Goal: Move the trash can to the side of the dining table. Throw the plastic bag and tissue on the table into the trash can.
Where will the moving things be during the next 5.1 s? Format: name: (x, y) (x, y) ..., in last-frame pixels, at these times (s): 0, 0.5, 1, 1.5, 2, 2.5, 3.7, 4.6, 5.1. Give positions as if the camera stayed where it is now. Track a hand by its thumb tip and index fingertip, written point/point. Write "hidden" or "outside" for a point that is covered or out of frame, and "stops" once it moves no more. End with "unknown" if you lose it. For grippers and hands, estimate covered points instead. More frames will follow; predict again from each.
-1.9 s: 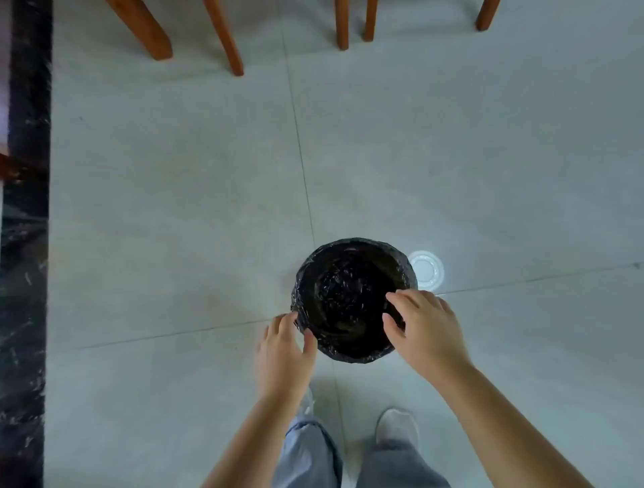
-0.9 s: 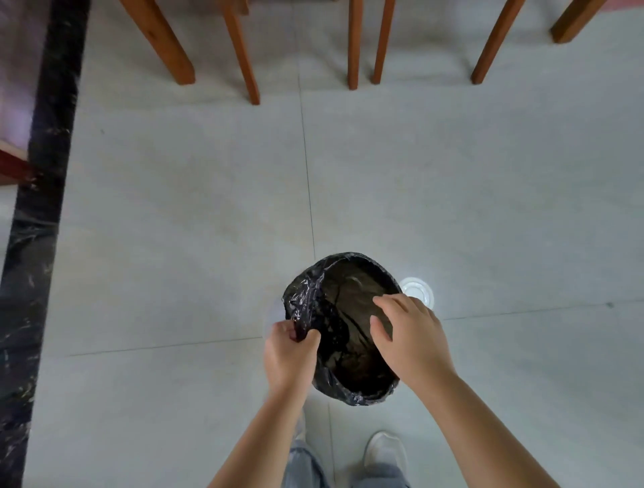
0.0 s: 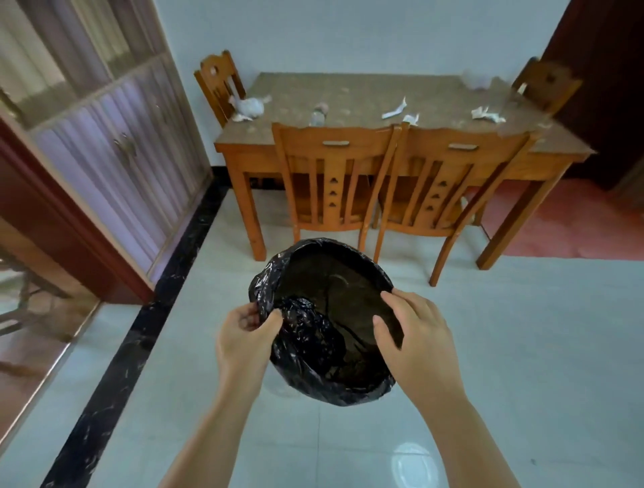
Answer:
trash can with black liner: (324, 321) (180, 264) (153, 190) (155, 119) (127, 93) (161, 75) (188, 77) stops
crumpled translucent plastic bag: (250, 107) (250, 107) (250, 107) (250, 107) (250, 107) (250, 107) (241, 86) (185, 84) (186, 88)
left hand: (277, 308)/(262, 300) (135, 256)/(119, 254) (114, 191)/(114, 195) (128, 129)/(121, 130) (108, 96)/(105, 100) (148, 70)/(145, 74) (181, 75)/(178, 75) stops
right hand: (378, 317)/(384, 294) (266, 277)/(274, 253) (239, 197)/(243, 187) (225, 129)/(227, 122) (173, 92)/(177, 88) (209, 83)/(214, 78) (245, 85)/(245, 86) (228, 99)/(230, 97) (240, 119)/(243, 120)

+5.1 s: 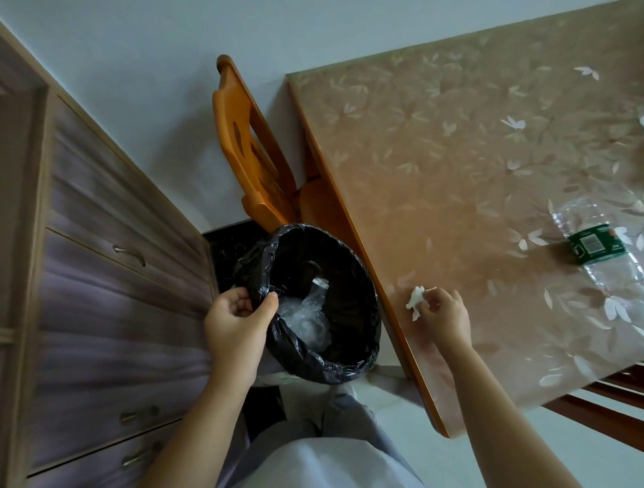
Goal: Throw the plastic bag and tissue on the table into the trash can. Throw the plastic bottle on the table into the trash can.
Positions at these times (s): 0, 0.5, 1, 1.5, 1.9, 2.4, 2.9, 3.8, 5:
trash can with black liner: (311, 304) (316, 306) (317, 337) (574, 456) outside outside outside outside outside
crumpled translucent plastic bag: (305, 320) (311, 322) (312, 346) (535, 458) outside outside outside outside outside
small crumpled white tissue: (416, 302) (402, 282) (312, 362) outside outside outside outside outside hidden
plastic bottle with green label: (601, 252) (601, 252) (601, 252) (601, 252) (601, 252) (601, 252) (601, 252) (594, 262) outside
left hand: (271, 290)/(257, 289) (274, 289)/(260, 288) (276, 317)/(259, 321) (531, 452)/(465, 397) outside outside outside outside outside
right hand: (420, 301)/(422, 297) (408, 287)/(409, 287) (402, 344)/(408, 320) outside outside outside outside (621, 286)/(611, 248) outside

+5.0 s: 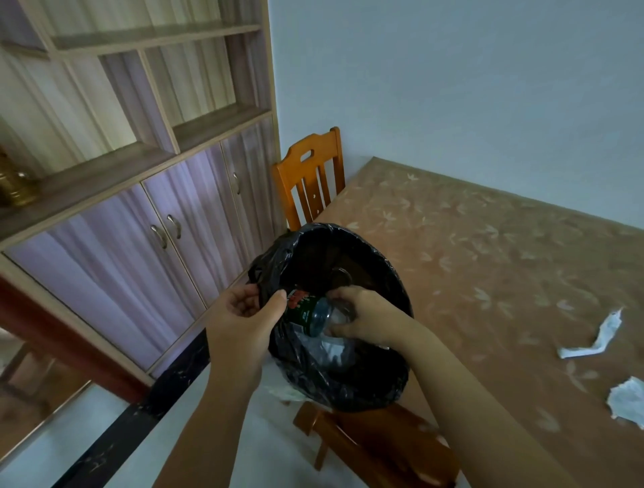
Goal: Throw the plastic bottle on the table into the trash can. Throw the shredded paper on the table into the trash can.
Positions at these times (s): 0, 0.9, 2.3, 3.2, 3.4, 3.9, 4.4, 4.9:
trash can with black liner: (333, 317) (419, 339) outside outside outside outside (600, 341) (597, 327)
crumpled translucent plastic bag: (324, 348) (420, 384) outside outside outside outside (613, 372) (611, 355)
plastic bottle with green label: (314, 314) (419, 352) outside outside outside (642, 370) (592, 351) (589, 334)
ragged white paper scrap: (628, 400) (628, 400) (628, 400) outside outside outside (605, 374) (601, 359)
left hand: (278, 288)/(264, 288) (372, 307)/(356, 314) (631, 337)/(620, 340) outside/(620, 354) outside/(628, 359) outside/(631, 365) (585, 327)/(548, 332) (579, 315)/(552, 318)
right hand: (324, 329)/(324, 290) (571, 472)/(585, 443) outside outside outside outside (631, 359)/(622, 348) (589, 354)/(583, 344)

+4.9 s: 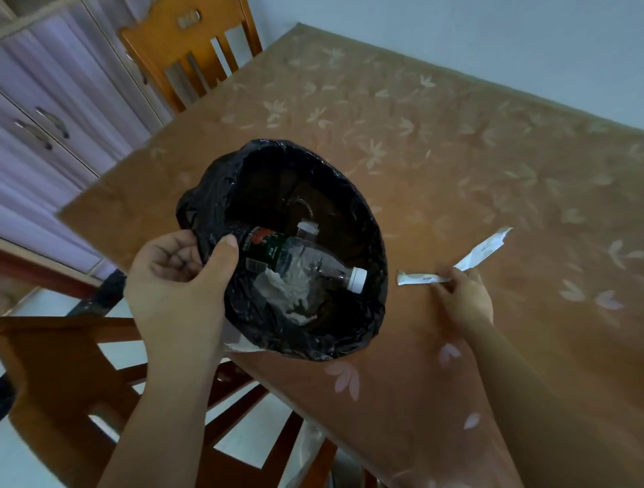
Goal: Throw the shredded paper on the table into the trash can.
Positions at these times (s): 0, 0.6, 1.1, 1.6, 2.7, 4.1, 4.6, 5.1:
trash can with black liner: (287, 250) (305, 275) (385, 353) (444, 412) hidden outside outside hidden
crumpled translucent plastic bag: (289, 289) (307, 316) hidden hidden hidden hidden hidden hidden
plastic bottle with green label: (297, 260) (316, 286) (396, 369) (456, 430) hidden outside outside hidden
ragged white paper scrap: (285, 293) (301, 319) (372, 406) (422, 465) hidden hidden hidden hidden
long white paper strip: (460, 266) (456, 274) (535, 310) (457, 318) hidden outside outside hidden
left hand: (227, 232)/(204, 235) (242, 253)/(219, 252) (299, 304)/(266, 312) (349, 349)/(312, 347) unknown
right hand: (435, 281)/(438, 269) (458, 297)/(455, 303) (569, 362)/(584, 388) (533, 395)/(549, 418) unknown

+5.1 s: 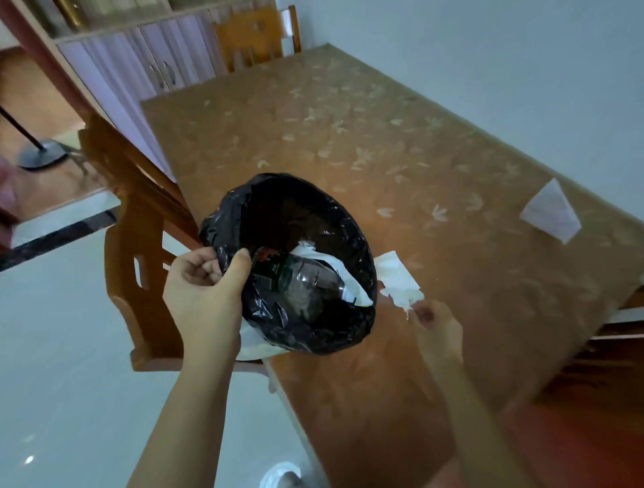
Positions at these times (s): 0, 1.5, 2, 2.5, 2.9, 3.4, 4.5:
trash can with black liner: (292, 264) (297, 256) (283, 251) (285, 261) (303, 273) (314, 287) (375, 385)
plastic bottle with green label: (299, 277) (305, 265) (290, 259) (293, 270) (312, 285) (328, 301) (394, 412)
long white paper strip: (337, 269) (337, 255) (324, 249) (326, 258) (345, 276) (362, 296) (438, 409)
larger torn white paper piece: (399, 280) (392, 275) (387, 275) (388, 269) (416, 240) (396, 188) (348, 342)
left hand: (241, 247)/(218, 249) (250, 241)/(227, 247) (233, 241)/(215, 248) (237, 247)/(216, 254) (250, 251)/(231, 255) (259, 252)/(236, 256) (321, 343)/(282, 342)
right hand: (411, 310)/(409, 308) (407, 281)/(410, 269) (392, 282)/(391, 282) (405, 263)/(401, 260) (433, 241)/(428, 235) (407, 180)/(408, 176) (514, 388)/(508, 372)

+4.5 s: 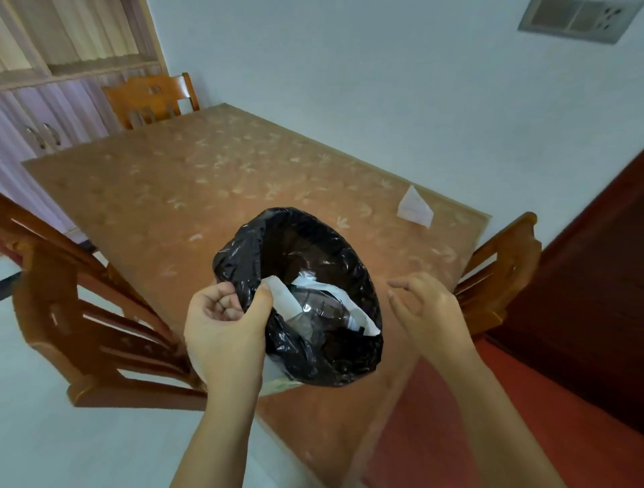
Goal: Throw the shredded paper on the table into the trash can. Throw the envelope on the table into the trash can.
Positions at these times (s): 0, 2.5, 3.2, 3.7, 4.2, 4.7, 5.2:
trash can with black liner: (301, 297) (434, 188) (448, 207) (456, 207) (461, 206) (446, 216) (472, 312)
plastic bottle with green label: (316, 310) (442, 190) (458, 210) (465, 209) (473, 207) (458, 217) (477, 297)
long white paper strip: (340, 298) (444, 181) (463, 199) (483, 201) (483, 197) (460, 200) (466, 268)
larger torn white paper piece: (282, 298) (432, 192) (444, 213) (450, 215) (452, 225) (454, 236) (498, 344)
translucent white envelope: (415, 207) (425, 196) (450, 160) (447, 197) (438, 206) (432, 217) (454, 317)
left hand: (260, 278)/(232, 285) (426, 182)/(414, 194) (427, 205)/(426, 212) (435, 208)/(434, 215) (443, 209)/(439, 216) (437, 229)/(440, 238) (498, 367)/(513, 388)
right hand: (389, 291)/(385, 285) (434, 211)/(432, 212) (464, 172)/(461, 172) (458, 184)/(459, 184) (449, 187)/(436, 177) (442, 185)/(429, 179) (428, 249)/(412, 247)

